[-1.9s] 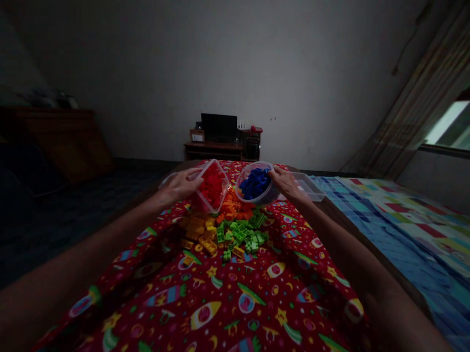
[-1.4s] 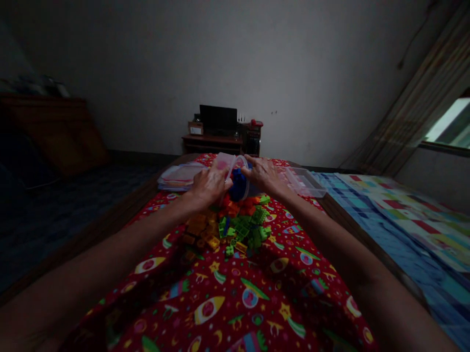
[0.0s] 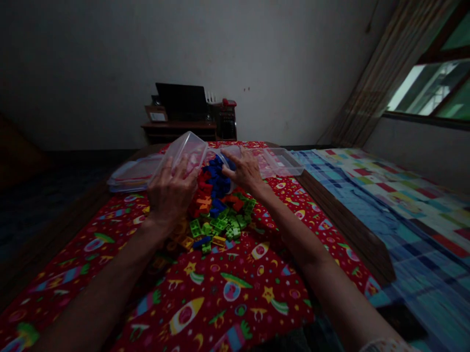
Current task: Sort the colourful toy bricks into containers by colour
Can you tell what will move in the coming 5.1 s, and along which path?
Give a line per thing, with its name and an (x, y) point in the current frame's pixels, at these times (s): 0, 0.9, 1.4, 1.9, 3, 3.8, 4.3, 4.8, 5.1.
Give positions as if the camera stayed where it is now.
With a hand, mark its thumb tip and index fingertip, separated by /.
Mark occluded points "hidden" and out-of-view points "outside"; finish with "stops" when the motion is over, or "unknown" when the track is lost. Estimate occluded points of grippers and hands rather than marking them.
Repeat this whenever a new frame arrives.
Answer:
clear rectangular plastic container: (182, 160) (169, 153) (161, 149) (161, 152) (155, 150) (154, 148) (137, 128) (171, 147) (221, 171)
clear round plastic container: (228, 168) (219, 162) (216, 157) (211, 162) (208, 147) (237, 146) (272, 167) (296, 182) (301, 181)
bunch of red toy bricks: (203, 181) (178, 197) stops
bunch of blue toy bricks: (218, 181) (212, 182) (208, 184) (212, 195) (218, 194) stops
left hand: (197, 181)/(202, 169) (183, 176)/(185, 162) (176, 174)/(176, 157) (175, 174)/(179, 158) (170, 171)/(175, 157) (168, 170)/(171, 153) (151, 154)/(143, 135) (147, 148)/(140, 134) (198, 173)/(204, 166)
right hand: (224, 166)/(223, 148) (221, 169)/(216, 152) (220, 172)/(213, 153) (213, 177)/(205, 162) (219, 164)/(208, 147) (253, 143)/(255, 127) unknown

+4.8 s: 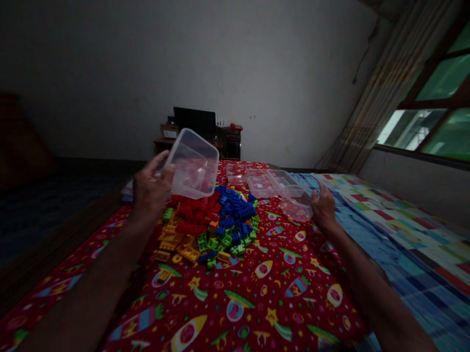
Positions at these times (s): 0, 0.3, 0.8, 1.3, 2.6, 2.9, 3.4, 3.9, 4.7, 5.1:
clear rectangular plastic container: (192, 164) (234, 188) (260, 202) (279, 209) stops
left hand: (176, 165)/(170, 153) (214, 189)/(218, 183) (249, 212)/(245, 197) (259, 234)/(265, 226) (253, 232)/(261, 227) (252, 233)/(260, 228) (231, 268)/(244, 245) (222, 227)/(230, 213) unknown
right hand: (311, 190)/(310, 184) (261, 203)/(254, 194) (283, 206)/(271, 207) (300, 215)/(292, 213) (297, 211)/(289, 214) (300, 218)/(298, 210) (245, 243)/(249, 217) (224, 211)/(227, 195) (215, 204)/(223, 190) (207, 197)/(207, 189)

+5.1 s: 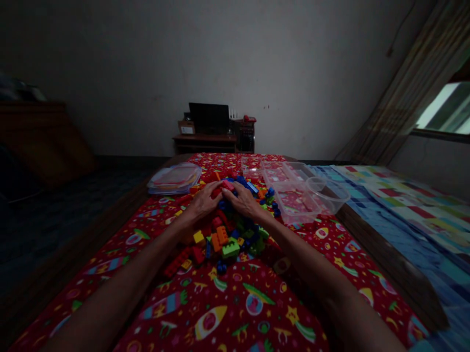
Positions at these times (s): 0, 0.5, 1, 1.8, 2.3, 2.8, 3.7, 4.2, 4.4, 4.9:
pile of colourful toy bricks: (226, 223) (225, 224) (233, 229) (226, 217) (223, 224) (223, 227) (222, 233) (225, 226) (225, 226) (224, 230)
left hand: (225, 191)/(225, 181) (188, 255)/(185, 219) (221, 223)/(217, 192) (228, 249)/(234, 234) (161, 210)/(165, 201) (162, 217)/(168, 204) (117, 229)/(127, 225) (176, 207)/(178, 198) (192, 206)/(186, 196) (220, 182)/(216, 181)
right hand: (224, 190)/(223, 183) (237, 187)/(243, 183) (227, 185)/(230, 197) (240, 229)/(229, 206) (217, 172)/(218, 169) (206, 185)/(215, 188) (193, 184)/(194, 182) (220, 181)/(222, 182) (231, 186)/(236, 188) (224, 175)/(226, 189)

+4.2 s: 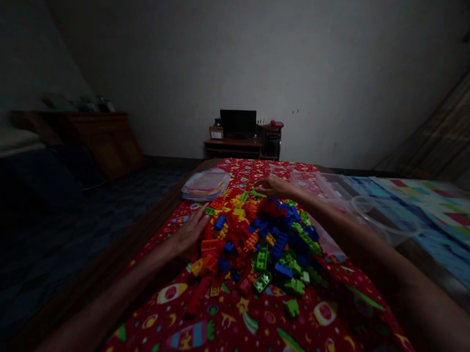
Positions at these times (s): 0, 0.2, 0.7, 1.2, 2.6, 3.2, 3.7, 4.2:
pile of colourful toy bricks: (254, 242) (254, 241) (254, 247) hidden (268, 249) (259, 231) (263, 237) (255, 232)
left hand: (209, 217)/(210, 207) (224, 218)/(217, 204) (254, 195)/(248, 192) unknown
right hand: (254, 193)/(254, 194) (263, 199)/(267, 200) (258, 188)/(257, 202) unknown

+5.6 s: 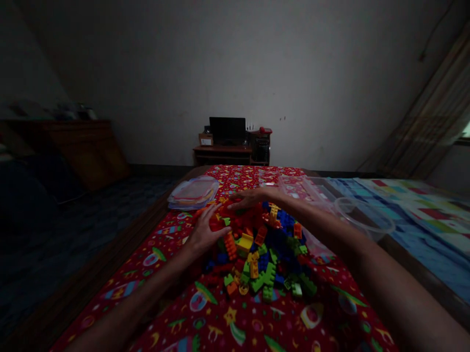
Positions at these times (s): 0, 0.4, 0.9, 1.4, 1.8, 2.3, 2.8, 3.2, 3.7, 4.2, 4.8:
pile of colourful toy bricks: (254, 248) (257, 245) (253, 246) (256, 249) (254, 244) (252, 244) (252, 243) (255, 252) (252, 245) (252, 239) (250, 243)
left hand: (228, 226)/(221, 204) (255, 202)/(250, 184) (221, 226)/(211, 214) (254, 213)/(245, 188) (214, 261)/(211, 223) (239, 263)/(230, 224) (249, 220)/(240, 192) (252, 213)/(255, 189) outside (232, 247)/(243, 238) (238, 214)/(242, 203)
right hand: (243, 213)/(236, 209) (265, 190)/(262, 192) (254, 205)/(255, 204) (248, 199)/(244, 204) (316, 291)/(303, 246) (275, 282)/(274, 229) (243, 236)/(247, 203) (261, 213)/(259, 195) outside/(262, 322) (272, 213)/(265, 212) (254, 206)/(252, 207)

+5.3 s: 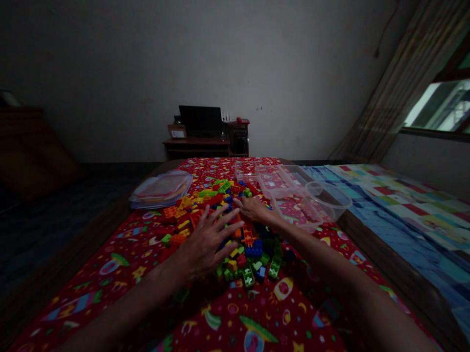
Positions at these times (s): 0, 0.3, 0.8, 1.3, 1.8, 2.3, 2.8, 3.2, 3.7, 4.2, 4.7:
pile of colourful toy bricks: (224, 230) (226, 233) (221, 238) (221, 241) (222, 247) (224, 247) (217, 242) (212, 239) (209, 230) (207, 237) (208, 238)
left hand: (234, 244)/(244, 227) (235, 253)/(241, 238) (211, 230)/(213, 215) (170, 224)/(171, 214) (193, 204)/(186, 192) (181, 231)/(183, 205) (192, 307)/(190, 261) (237, 300)/(256, 276) (247, 264)/(254, 256) (219, 229)/(223, 212) (222, 228)/(225, 212)
right hand: (231, 207)/(234, 206) (245, 205)/(245, 202) (235, 246)/(227, 218) (226, 195)/(233, 196) (201, 198)/(208, 208) (244, 213)/(239, 199) (259, 273)/(254, 241) (243, 217)/(240, 203) (241, 201)/(242, 205) (226, 186)/(229, 192) (240, 206)/(243, 215)

